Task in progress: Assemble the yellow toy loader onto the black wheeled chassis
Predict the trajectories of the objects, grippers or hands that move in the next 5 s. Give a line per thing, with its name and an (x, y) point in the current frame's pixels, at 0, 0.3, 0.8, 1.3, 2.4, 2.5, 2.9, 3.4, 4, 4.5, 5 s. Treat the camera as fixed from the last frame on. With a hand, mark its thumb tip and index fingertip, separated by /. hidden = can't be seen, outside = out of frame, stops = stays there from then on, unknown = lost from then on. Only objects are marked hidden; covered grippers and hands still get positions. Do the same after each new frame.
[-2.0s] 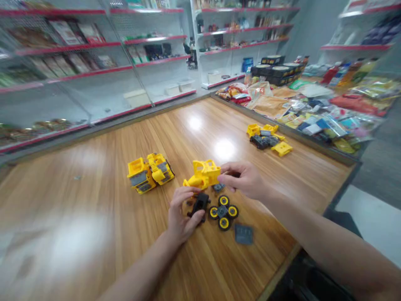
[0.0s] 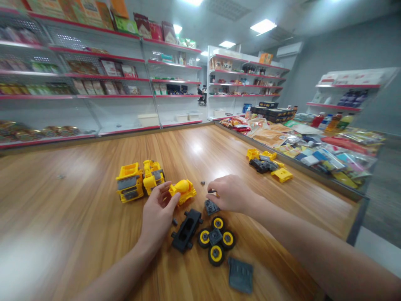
black toy chassis: (187, 231) (185, 232) (188, 226) (188, 227) (205, 212) (211, 212) (210, 216) (209, 214) (207, 216) (206, 213) (206, 211)
black and yellow toy wheel: (205, 237) (205, 237) (205, 237) (205, 237) (205, 237) (205, 237) (209, 230) (212, 230) stops
black and yellow toy wheel: (216, 254) (216, 254) (216, 254) (216, 254) (217, 254) (216, 254) (219, 247) (222, 246) (222, 251) stops
small black screwdriver: (213, 193) (212, 198) (211, 205) (208, 215) (213, 196) (214, 196) (218, 197) (222, 197) (229, 212) stops
left hand: (179, 193)/(172, 184) (181, 194)/(175, 185) (179, 194)/(172, 184) (171, 196)/(162, 185) (212, 250)/(208, 203) (217, 269)/(210, 204) (209, 255)/(209, 205) (208, 251)/(210, 206) (200, 236)/(210, 208) (199, 230)/(211, 209) (210, 251)/(219, 216)
right hand: (208, 195)/(211, 193) (204, 221)/(193, 218) (210, 210)/(203, 207) (205, 219)/(187, 220) (207, 197)/(212, 201) (208, 199)/(210, 202) (210, 210)/(209, 203) (219, 204)/(225, 208) (230, 229)/(239, 220) (226, 230)/(236, 223) (227, 227)/(235, 223)

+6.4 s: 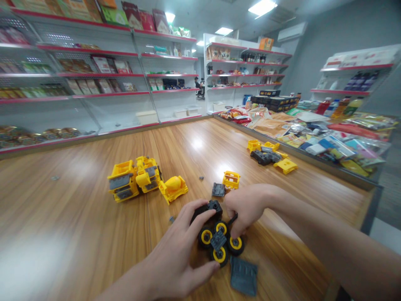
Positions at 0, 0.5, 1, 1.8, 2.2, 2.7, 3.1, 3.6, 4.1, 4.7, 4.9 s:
large gray ribbed plate: (244, 276) (244, 276) (244, 276) (243, 282) (236, 283) (234, 287) (232, 289) (231, 295) (206, 225) (198, 229) (209, 229)
left hand: (212, 263)/(218, 214) (199, 237)/(210, 211) (197, 237)/(210, 214) (186, 225)/(198, 211) (206, 248)/(215, 241) (206, 247)/(219, 243) (201, 238)/(212, 234) (195, 233)/(205, 231) (193, 226)/(197, 226) (184, 224)/(183, 220) (176, 221)/(173, 209)
right hand: (236, 242)/(244, 233) (240, 252)/(250, 227) (238, 252)/(248, 234) (255, 294)/(253, 266) outside/(249, 268) outside/(244, 275) outside/(243, 279) outside/(248, 300) (202, 243)/(212, 234) (205, 253)/(196, 224) (216, 253)/(205, 226)

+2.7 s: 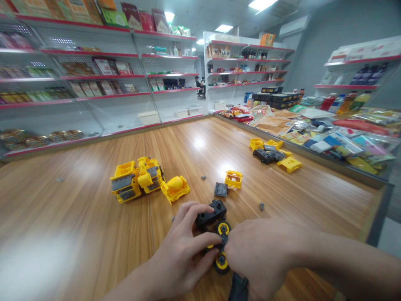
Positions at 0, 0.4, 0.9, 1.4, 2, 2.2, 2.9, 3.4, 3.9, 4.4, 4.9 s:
large gray ribbed plate: (238, 288) (236, 291) (236, 297) (208, 225) (200, 230) (212, 230) (222, 242) stops
small black screwdriver: hidden hidden hidden hidden hidden hidden hidden (224, 180) (224, 185) (228, 176) (257, 191)
small gray screw: (174, 220) (174, 220) (174, 220) (174, 220) (174, 220) (174, 220) (174, 220) (178, 217) (182, 214) (186, 211) hidden
left hand: (210, 247)/(223, 243) (204, 238)/(215, 234) (198, 234)/(208, 232) (196, 227)/(200, 227) (187, 225)/(186, 221) (178, 221)/(175, 209) (182, 216)/(177, 210) (174, 221)/(186, 205) (179, 222)/(195, 205) (184, 214)/(195, 205) (201, 227)/(210, 226)
right hand: outside/(248, 276) outside/(248, 280) outside (205, 244)/(215, 234) (207, 255)/(199, 225) (220, 254)/(207, 227) (232, 263)/(216, 237) (221, 184)/(217, 183) (223, 188)/(220, 187) (223, 178)/(225, 182) (260, 204)/(275, 204)

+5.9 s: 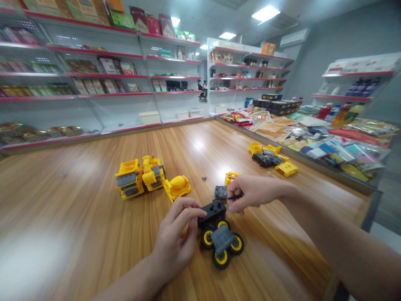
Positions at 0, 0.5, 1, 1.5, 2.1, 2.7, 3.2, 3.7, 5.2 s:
gray square seat piece: (221, 192) (221, 194) (222, 191) (209, 209) (212, 215) (217, 227) stops
small black screwdriver: (236, 196) (228, 181) (225, 189) (223, 203) (225, 199) (227, 204) (226, 205) (225, 204) (215, 184)
left hand: (195, 220)/(206, 217) (193, 218)/(205, 215) (194, 218)/(205, 214) (203, 219)/(207, 203) (202, 218)/(205, 216) (196, 222)/(205, 212) (200, 220)/(209, 211) (199, 220)/(208, 213) (194, 215)/(201, 210)
right hand: (233, 213)/(237, 213) (221, 188)/(219, 188) (221, 197)/(215, 185) (209, 229)/(203, 205) (210, 213)/(210, 214) (221, 223)/(216, 218) (222, 220)/(218, 219) (219, 216)/(214, 214) (214, 187)/(212, 187)

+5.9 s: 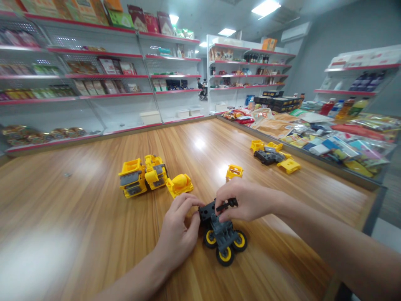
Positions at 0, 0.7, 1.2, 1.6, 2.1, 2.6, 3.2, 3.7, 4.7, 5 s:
yellow mixer drum: (180, 181) (180, 181) (186, 182) (185, 187) (188, 193) (183, 197) (192, 216) (185, 202) stops
yellow mixer drum cradle: (182, 191) (182, 191) (190, 192) (194, 192) (203, 197) (197, 193) (203, 205) (216, 186) (233, 182) (237, 181)
small black screwdriver: (229, 203) (227, 196) (228, 183) (226, 187) (227, 189) (225, 190) (224, 200) (236, 181) hidden hidden
left hand: (198, 212)/(205, 210) (181, 198)/(171, 179) (191, 199)/(188, 185) (187, 194)/(180, 192) (194, 202)/(190, 185) (194, 204)/(183, 186) (202, 223)/(202, 208) (193, 209)/(189, 193) (189, 203)/(190, 190) (189, 203)/(190, 190)
right hand: (223, 222)/(220, 217) (218, 205)/(216, 206) (219, 188)/(219, 191) (216, 191)/(218, 196) (215, 194)/(213, 195) (210, 204)/(204, 176) (211, 225)/(205, 204) (218, 193)/(215, 186) unknown

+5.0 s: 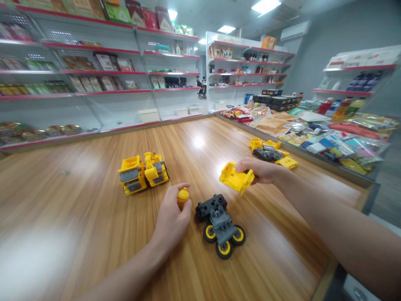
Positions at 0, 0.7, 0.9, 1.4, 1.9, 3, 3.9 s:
yellow toy cab: (233, 167) (233, 167) (233, 167) (232, 171) (233, 172) (233, 171) (218, 203)
yellow mixer drum: (182, 196) (183, 197) (182, 197) (192, 220) (192, 219) (196, 233) (196, 231)
yellow mixer drum cradle: (236, 178) (245, 214) stops
small black screwdriver: hidden hidden hidden (239, 161) (239, 162) (239, 161) (235, 181)
left hand: (189, 199)/(190, 187) (188, 199)/(190, 188) (190, 198)/(189, 186) (204, 219)/(199, 216) (202, 210)/(195, 215) (198, 207)/(194, 216) (194, 207)/(200, 205)
right hand: (235, 170)/(241, 177) (248, 210)/(260, 212) (246, 205)/(257, 203) (230, 164)/(242, 170) (231, 165)/(241, 170) (229, 167)/(235, 168) (225, 189)/(226, 199)

